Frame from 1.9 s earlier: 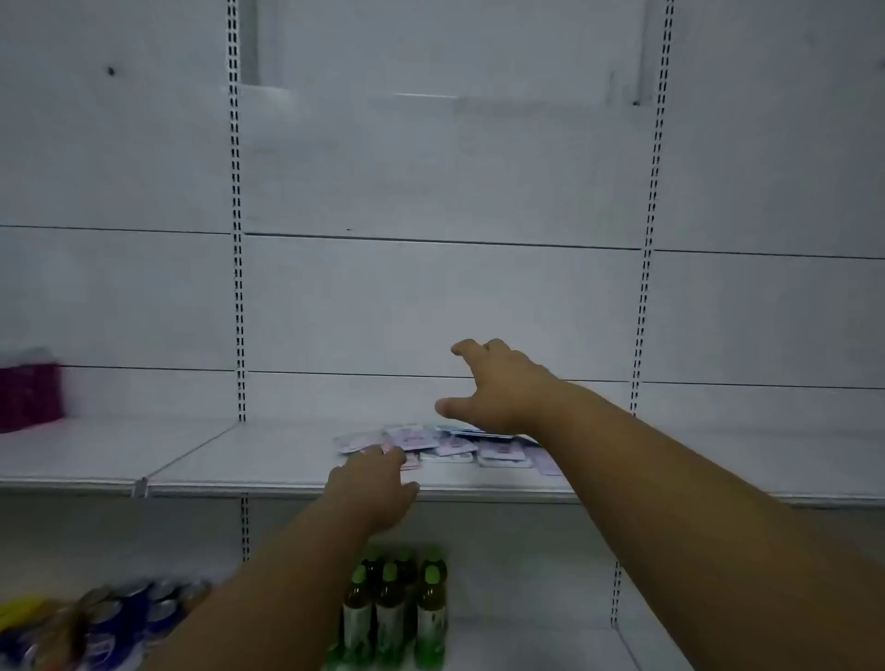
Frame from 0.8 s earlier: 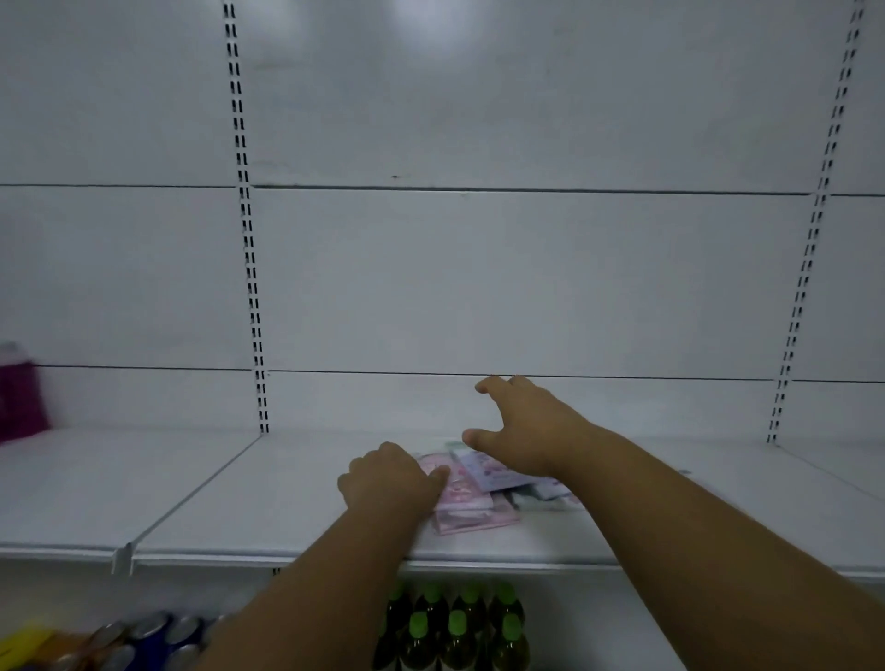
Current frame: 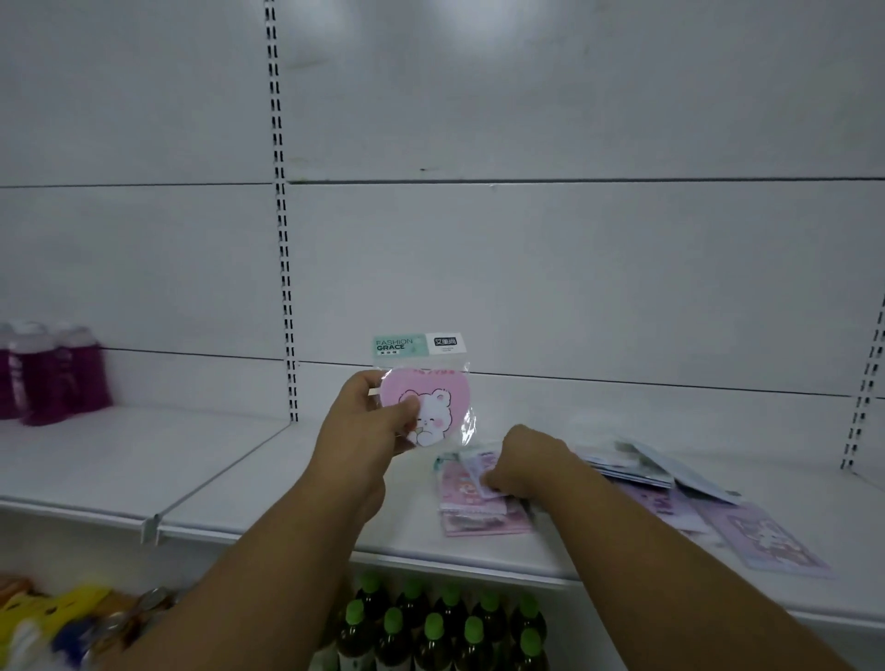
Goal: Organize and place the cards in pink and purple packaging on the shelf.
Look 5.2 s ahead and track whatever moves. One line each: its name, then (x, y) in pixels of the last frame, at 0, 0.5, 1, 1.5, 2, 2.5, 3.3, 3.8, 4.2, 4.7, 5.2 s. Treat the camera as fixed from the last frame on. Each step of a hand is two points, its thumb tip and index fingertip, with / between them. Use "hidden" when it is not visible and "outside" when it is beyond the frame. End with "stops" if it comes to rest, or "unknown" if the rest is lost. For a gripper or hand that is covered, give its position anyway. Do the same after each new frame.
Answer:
pink heart-shaped bear card: (423, 398) (525, 418) outside outside outside outside outside stops
purple cartoon character card: (483, 470) (614, 414) outside outside outside outside outside stops
left hand: (414, 400)/(403, 381) (520, 433)/(507, 407) outside outside outside outside outside outside (771, 512)/(737, 508) (694, 470)/(645, 465) (693, 460)/(641, 453)
right hand: (495, 477)/(511, 460) (626, 431)/(632, 421) outside outside outside outside outside outside outside/(849, 435) (792, 422)/(768, 396) (761, 411)/(744, 389)

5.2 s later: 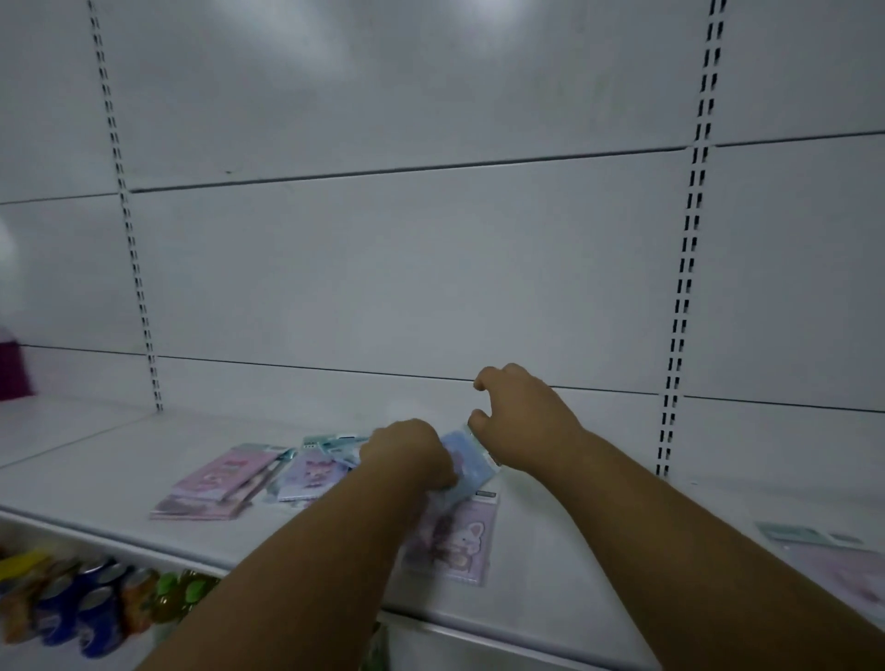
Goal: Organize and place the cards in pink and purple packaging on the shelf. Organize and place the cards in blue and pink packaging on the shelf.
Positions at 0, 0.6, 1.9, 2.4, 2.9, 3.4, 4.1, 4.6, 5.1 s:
blue cartoon girl card: (462, 468) (268, 345) (716, 441) outside outside outside stops
pink heart-shaped bear card: hidden (365, 460) outside outside outside outside (849, 528) (848, 564) (848, 564)
left hand: (455, 457)/(415, 449) (246, 372)/(239, 370) (694, 481)/(686, 459) outside outside outside (803, 500)/(778, 504) (786, 504)/(743, 488) (517, 507)/(492, 488)
right hand: (474, 406)/(479, 384) (367, 444)/(397, 442) outside outside outside outside outside (822, 471)/(828, 418) (513, 446)/(518, 391)

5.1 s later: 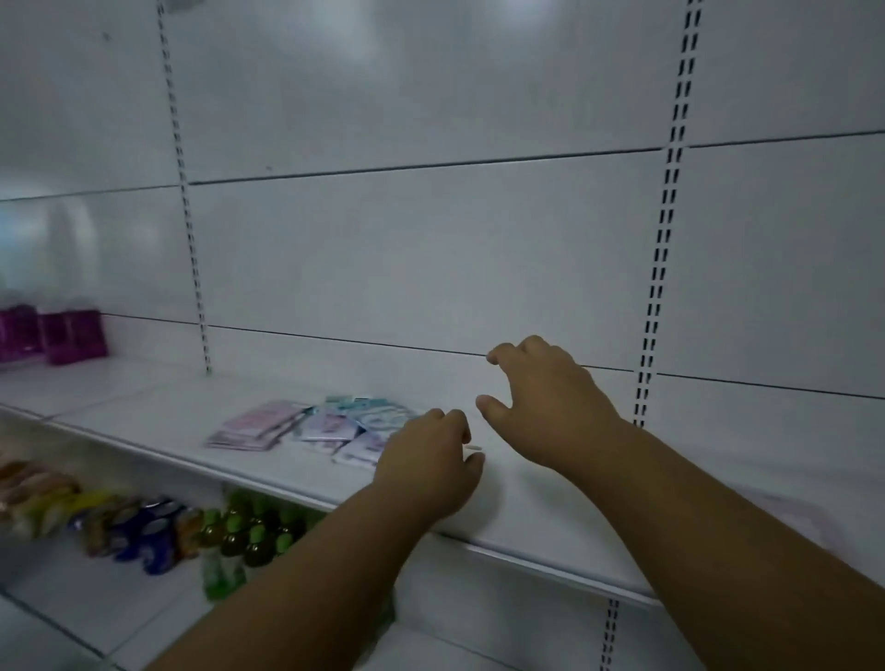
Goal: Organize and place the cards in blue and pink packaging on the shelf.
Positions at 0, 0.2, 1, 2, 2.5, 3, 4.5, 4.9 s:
blue unicorn card: (376, 414) (376, 414) (415, 419) (251, 334) (225, 332) (344, 342) outside outside
purple cartoon character card: (329, 425) (329, 425) (329, 425) (335, 403) (348, 375) (433, 365) outside outside
left hand: (486, 447)/(468, 433) (404, 415)/(385, 408) (415, 422)/(388, 397) (237, 337)/(229, 322) (218, 343)/(227, 329) (336, 358)/(340, 344) outside outside
right hand: (475, 391)/(487, 351) (408, 382)/(427, 351) (413, 385)/(429, 369) (319, 398)/(355, 395) (350, 384)/(365, 376) (439, 378)/(440, 372) outside outside

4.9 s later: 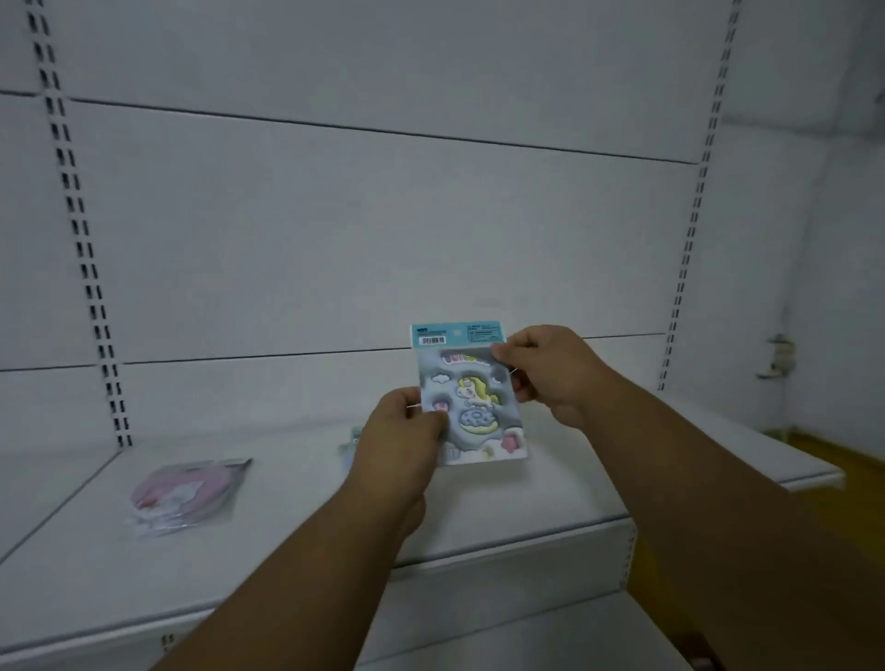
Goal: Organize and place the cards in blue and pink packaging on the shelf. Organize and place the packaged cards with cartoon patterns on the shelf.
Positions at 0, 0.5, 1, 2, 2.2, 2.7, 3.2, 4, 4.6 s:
blue unicorn card: (467, 393) (522, 443) (533, 444) stops
purple cartoon character card: outside outside outside outside outside outside outside outside (116, 443)
left hand: (443, 410)/(440, 397) (512, 446)/(499, 437) (511, 431)/(485, 420) outside outside outside outside outside outside
right hand: (493, 348)/(500, 360) (536, 408)/(546, 415) (503, 397)/(504, 375) outside outside outside outside outside (150, 445)/(147, 439)

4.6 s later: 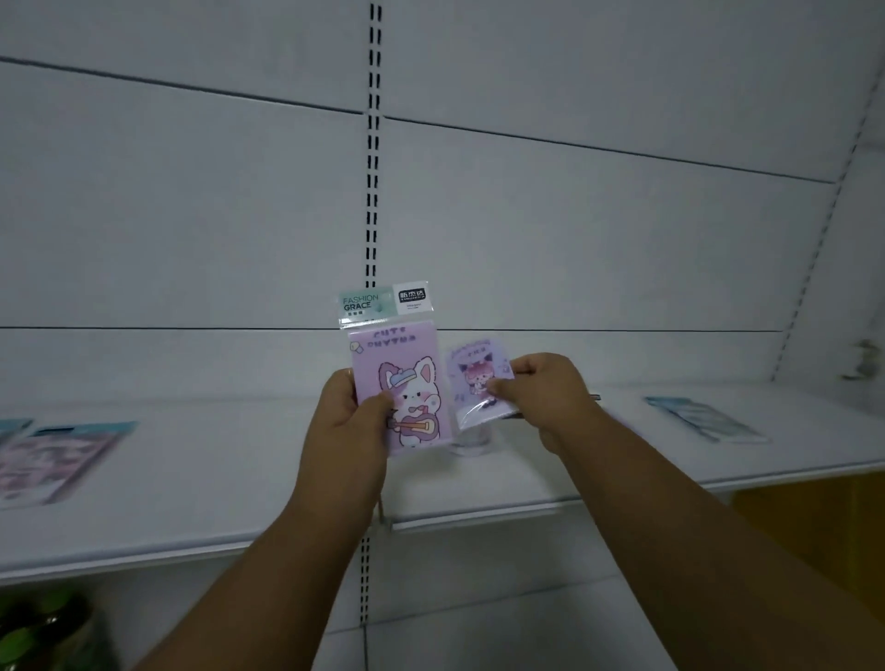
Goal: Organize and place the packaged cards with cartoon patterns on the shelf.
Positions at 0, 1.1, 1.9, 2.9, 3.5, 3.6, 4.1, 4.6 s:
purple guitar rabbit card: (397, 371) (609, 377) (615, 418) hidden hidden hidden hidden hidden
purple cartoon character card: (480, 383) (649, 422) hidden hidden hidden hidden hidden hidden
left hand: (383, 392)/(394, 377) (592, 381)/(601, 377) (572, 398)/(548, 395) outside outside outside outside outside
right hand: (487, 387)/(493, 382) (632, 346)/(621, 363) (563, 359)/(565, 331) outside outside outside outside outside

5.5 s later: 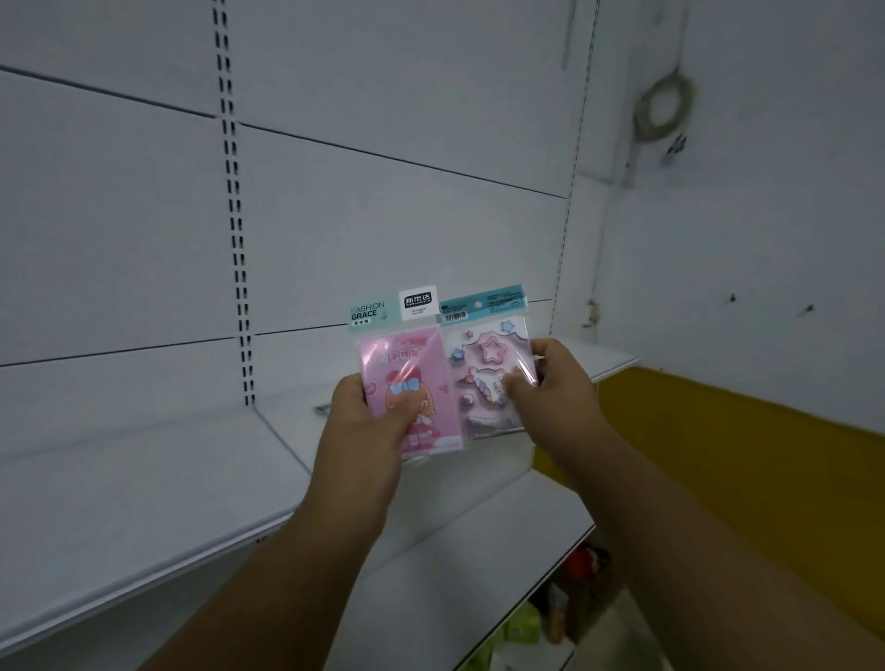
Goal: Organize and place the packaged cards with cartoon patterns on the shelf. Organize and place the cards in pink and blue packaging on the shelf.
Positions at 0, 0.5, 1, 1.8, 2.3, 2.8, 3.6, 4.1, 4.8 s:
pink cartoon bear card: (407, 378) (473, 337) (475, 367) (475, 368) (475, 368) (475, 368) hidden hidden hidden
pink unicorn card: (489, 364) (538, 317) (507, 317) (541, 347) (540, 356) hidden hidden hidden hidden
left hand: (411, 389)/(400, 378) (465, 338)/(461, 338) (471, 366)/(445, 377) (502, 346)/(497, 350) (485, 339)/(472, 335) (280, 435)/(245, 431) outside outside outside
right hand: (508, 367)/(514, 351) (547, 321)/(554, 311) (508, 321)/(510, 311) (534, 350)/(545, 342) (505, 317)/(503, 300) (297, 370)/(276, 324) outside outside outside

